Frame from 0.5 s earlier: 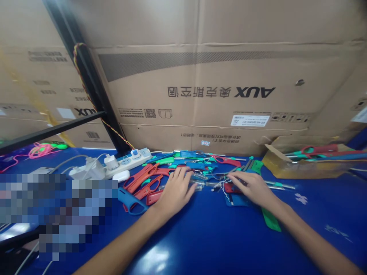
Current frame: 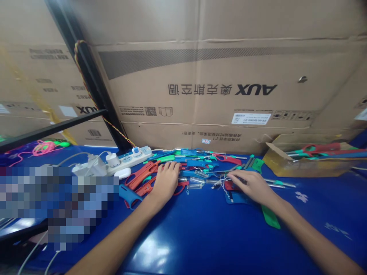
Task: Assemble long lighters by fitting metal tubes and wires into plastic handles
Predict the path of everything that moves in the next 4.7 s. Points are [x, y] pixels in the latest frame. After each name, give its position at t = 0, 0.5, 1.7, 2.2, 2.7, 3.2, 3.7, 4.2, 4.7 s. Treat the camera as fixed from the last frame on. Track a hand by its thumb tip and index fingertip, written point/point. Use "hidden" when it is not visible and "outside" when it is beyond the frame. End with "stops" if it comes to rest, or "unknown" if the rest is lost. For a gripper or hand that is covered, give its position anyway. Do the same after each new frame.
red lighter handle shell: [169, 171] [181, 172] [223, 210] stops
metal tube with green collar and wires: [279, 183] [279, 183] [279, 183] [273, 184] [271, 165] [277, 149] [271, 150] [271, 148] [223, 160]
blue lighter handle shell: [249, 172] [249, 172] [249, 172] [249, 172] [246, 165] [246, 164] [215, 179] [210, 187] [210, 187]
green lighter handle shell: [270, 214] [270, 214] [270, 214] [270, 214] [270, 214] [266, 206] [261, 207] [264, 203] [278, 201]
left hand: [177, 170]/[181, 167] [191, 170]/[192, 157] [215, 218]/[216, 202] [214, 214]/[215, 201] [213, 214]/[215, 201] [213, 213]/[215, 202] [213, 213]/[215, 201] [214, 213]/[214, 201] [207, 193]/[215, 179]
right hand: [231, 176]/[226, 178] [232, 175]/[227, 175] [257, 166]/[255, 168] [264, 179]/[267, 182] [262, 165]/[265, 165] [254, 159]/[253, 153] [243, 163]/[252, 154] [253, 158]/[258, 151] [226, 190]/[218, 178]

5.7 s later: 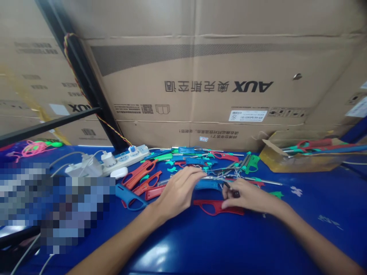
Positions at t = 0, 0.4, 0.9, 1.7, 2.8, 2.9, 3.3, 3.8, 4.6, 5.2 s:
metal tube with green collar and wires: [211, 179] [208, 177] [199, 177] [200, 195] [203, 195] [201, 194] stops
left hand: [195, 181]/[208, 175] [195, 180]/[205, 174] [198, 179]/[198, 178] [201, 199]/[197, 196] stops
right hand: [220, 206]/[227, 202] [222, 195]/[225, 188] [225, 191]/[226, 191] [227, 205]/[226, 205] [221, 207]/[220, 207] [220, 205]/[218, 204] [220, 204]/[217, 203] [222, 203]/[221, 205] [224, 205]/[222, 206] [221, 201]/[220, 202]

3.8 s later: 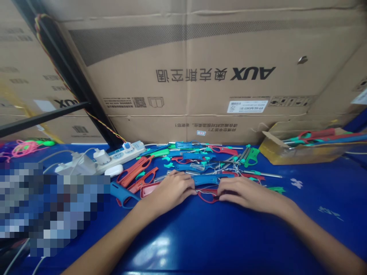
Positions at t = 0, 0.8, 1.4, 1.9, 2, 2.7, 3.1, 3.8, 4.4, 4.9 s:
metal tube with green collar and wires: [198, 190] [198, 191] [198, 191] [197, 192] [197, 192] [197, 192] [198, 192] [197, 192] [195, 194] [196, 199]
blue lighter handle shell: [205, 180] [205, 180] [205, 180] [205, 180] [205, 180] [205, 180] [206, 182] [210, 187] [209, 179] [211, 167]
left hand: [197, 193]/[193, 192] [198, 193]/[194, 193] [197, 193]/[193, 193] [197, 193]/[192, 192] [196, 193]/[193, 192] [197, 194]/[193, 193] [197, 194]/[193, 193] [197, 194]/[194, 193] [195, 196]/[191, 196] [195, 200]/[191, 199]
right hand: [220, 199]/[218, 200] [222, 201]/[220, 202] [219, 197]/[218, 198] [218, 200]/[217, 200] [218, 200]/[217, 201] [218, 201]/[219, 200] [219, 196]/[220, 200] [221, 192]/[225, 196] [224, 180]/[221, 177] [221, 178]/[222, 176]

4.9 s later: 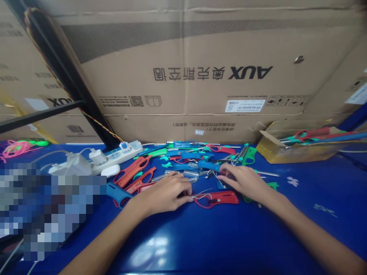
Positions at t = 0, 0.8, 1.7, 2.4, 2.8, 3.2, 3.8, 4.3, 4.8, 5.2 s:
metal tube with green collar and wires: [195, 198] [201, 195] [177, 195] [176, 195] [176, 195] [175, 196] [176, 195] [174, 196] [174, 193] [174, 193]
left hand: [194, 199]/[190, 198] [202, 199]/[198, 197] [201, 192]/[198, 194] [200, 190]/[198, 193] [201, 191]/[199, 193] [200, 191]/[198, 193] [200, 190]/[199, 193] [200, 191]/[198, 193] [198, 190]/[198, 190] [201, 189]/[198, 188]
right hand: [220, 177]/[221, 175] [213, 204]/[208, 200] [213, 203]/[204, 195] [213, 202]/[204, 196] [214, 202]/[205, 196] [214, 202]/[204, 195] [213, 202]/[203, 196] [214, 201]/[204, 195] [217, 191]/[211, 189] [224, 176]/[220, 176]

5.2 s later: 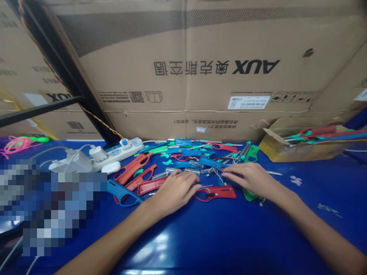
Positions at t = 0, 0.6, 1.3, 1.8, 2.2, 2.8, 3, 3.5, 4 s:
small green plastic trigger: [250, 176] [250, 176] [250, 176] [249, 174] [229, 166] [213, 192] [209, 192] [208, 193] [206, 198]
left hand: [202, 187]/[199, 187] [197, 185]/[196, 190] [202, 188]/[199, 192] [202, 188]/[199, 191] [203, 189]/[203, 187] [207, 194]/[209, 192] [204, 189]/[207, 187] [203, 190]/[202, 191] [204, 197]/[199, 195]
right hand: [225, 175]/[221, 174] [245, 159]/[246, 161] [250, 164]/[251, 167] [248, 174]/[252, 176] [233, 171]/[233, 168] [215, 195]/[208, 190] [217, 194]/[212, 189] [218, 196]/[225, 197] [217, 195]/[223, 197]

